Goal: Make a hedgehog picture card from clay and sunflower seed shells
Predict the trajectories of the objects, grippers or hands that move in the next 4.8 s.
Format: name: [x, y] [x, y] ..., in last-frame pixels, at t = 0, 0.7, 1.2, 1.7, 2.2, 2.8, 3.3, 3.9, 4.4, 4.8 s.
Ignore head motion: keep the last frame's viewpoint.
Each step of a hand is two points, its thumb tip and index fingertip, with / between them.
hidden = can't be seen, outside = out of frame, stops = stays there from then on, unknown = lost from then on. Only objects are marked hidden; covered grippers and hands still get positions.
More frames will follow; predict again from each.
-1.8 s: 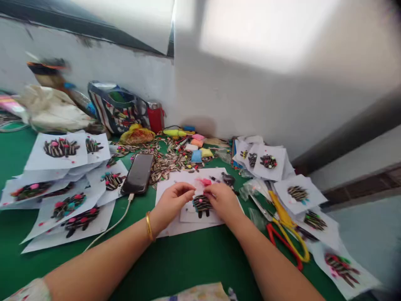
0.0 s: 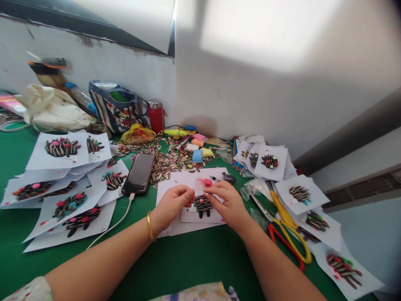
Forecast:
hedgehog picture card: [202, 207] [202, 207] [202, 207] [202, 207] [205, 206] [187, 210] [185, 212] [183, 213] [181, 211] [180, 211]
pink plastic sculpting tool: hidden [235, 222] [235, 222] [235, 222] [235, 222] [235, 222] [235, 222] [215, 220] [197, 218] [195, 222]
pink clay lump: hidden hidden hidden [226, 192] [237, 195] [240, 208] stops
left hand: [197, 191]/[195, 200] [197, 188]/[200, 197] [197, 188]/[200, 197] [188, 192]/[189, 185] [186, 195]/[185, 195] [167, 201]/[165, 202] [166, 206]/[161, 203] [175, 239]/[178, 230] [188, 256]/[192, 239] [188, 256]/[193, 239]
right hand: [208, 196]/[203, 191] [214, 204]/[212, 204] [211, 205]/[210, 206] [228, 192]/[225, 195] [226, 190]/[226, 195] [223, 199]/[224, 201] [219, 198]/[220, 204] [228, 212]/[224, 209] [199, 213]/[196, 211] [198, 215]/[195, 214]

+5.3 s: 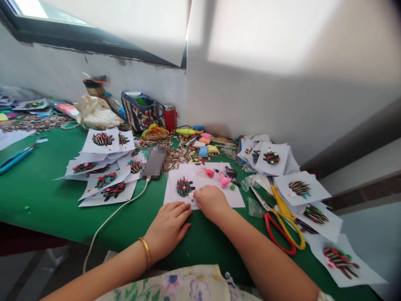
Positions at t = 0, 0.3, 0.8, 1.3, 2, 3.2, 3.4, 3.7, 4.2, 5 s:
hedgehog picture card: [184, 187] [184, 188] [183, 189] [184, 188] [183, 188] [184, 189] [184, 189] [184, 189] [184, 189] [178, 199]
pink plastic sculpting tool: hidden hidden hidden [198, 197] [196, 199] [201, 200] [199, 199] [199, 200] [208, 191] hidden
left hand: [188, 223]/[194, 213] [188, 224]/[193, 213] [188, 224]/[193, 213] [188, 223]/[193, 213] [188, 223]/[193, 213] [188, 224]/[193, 214] [188, 224]/[193, 214] [188, 224]/[193, 213] [186, 223]/[192, 214] [163, 223]/[163, 210]
right hand: [198, 198]/[199, 200] [198, 197]/[198, 199] [198, 197]/[199, 199] [202, 198]/[199, 197] [202, 201]/[198, 200] [204, 202]/[197, 198] [203, 201]/[196, 198] [202, 202]/[195, 199] [211, 190]/[212, 191] [202, 192]/[196, 187]

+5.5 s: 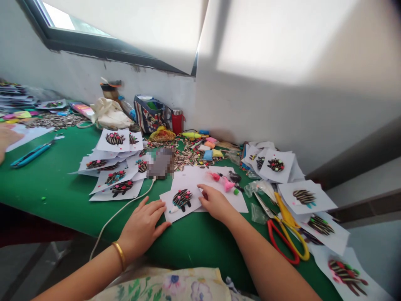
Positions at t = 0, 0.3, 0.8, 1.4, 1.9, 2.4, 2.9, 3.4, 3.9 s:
hedgehog picture card: [182, 200] [182, 199] [187, 186] [144, 149] [109, 133] stops
left hand: [169, 223]/[168, 210] [167, 219]/[169, 210] [174, 190]/[177, 184] [137, 159]/[139, 152] [100, 137]/[111, 129] [134, 147]/[142, 144] [203, 171]/[204, 173] [206, 196]/[211, 181] [205, 196]/[210, 186]
right hand: [202, 198]/[197, 186] [201, 197]/[195, 185] [207, 187]/[204, 175] [209, 182]/[207, 173] [206, 183]/[205, 174] [198, 196]/[193, 191] [225, 180]/[227, 176] [228, 185]/[228, 180] [233, 182]/[234, 178]

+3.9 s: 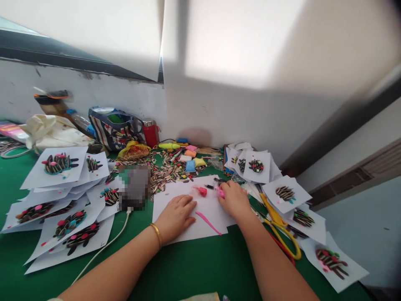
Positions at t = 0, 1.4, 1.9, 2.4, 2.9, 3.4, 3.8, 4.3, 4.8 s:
blank white paper sheet: [202, 209] [191, 201] [199, 186] [196, 190] [192, 185] [197, 197] stops
left hand: [194, 219]/[198, 205] [169, 197]/[172, 198] [176, 176]/[184, 178] [180, 192]/[180, 189] [177, 188]/[176, 179] [184, 194]/[186, 190] [182, 193]/[186, 192] stops
right hand: [222, 195]/[221, 189] [216, 189]/[206, 182] [213, 189]/[208, 184] [214, 190]/[208, 189] [207, 195]/[210, 189] [210, 190]/[211, 189] stops

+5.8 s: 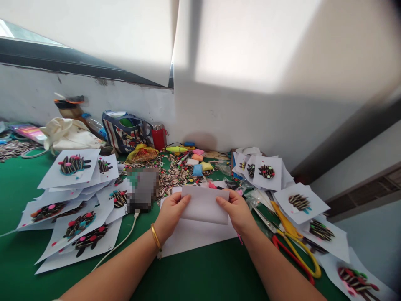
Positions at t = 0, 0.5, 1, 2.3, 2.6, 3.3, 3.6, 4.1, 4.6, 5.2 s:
blank white paper sheet: [205, 204] [207, 225] [202, 208] [202, 213] [205, 206] [204, 239] [207, 223] [212, 223] [210, 226] [210, 228]
left hand: [191, 196]/[193, 197] [198, 206]/[199, 211] [204, 211]/[206, 202] [182, 190]/[184, 192] [197, 200]/[199, 200] [201, 222]/[200, 230] [194, 209]/[195, 213] [155, 190]/[146, 169] [156, 185]/[147, 166] [150, 187]/[143, 169]
right hand: [218, 198]/[218, 195] [215, 219]/[212, 219] [211, 205]/[208, 204] [209, 206]/[206, 205] [214, 200]/[211, 201] [210, 214]/[208, 215] [221, 201]/[219, 203] [219, 202]/[218, 204] [217, 205]/[215, 207] [216, 206]/[214, 209]

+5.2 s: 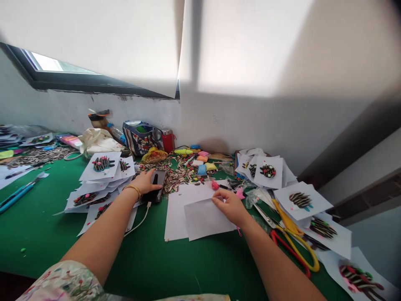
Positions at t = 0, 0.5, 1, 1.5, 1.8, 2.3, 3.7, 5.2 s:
blank white paper sheet: [209, 217] [209, 219] [209, 219] [208, 220] [207, 222] [204, 226] [206, 219] [200, 217]
left hand: [160, 183]/[154, 168] [166, 182]/[156, 167] [163, 184]/[155, 168] [152, 181]/[152, 168] [152, 184]/[151, 171] [155, 189]/[151, 173] [200, 195]/[202, 195] [201, 198]/[202, 197]

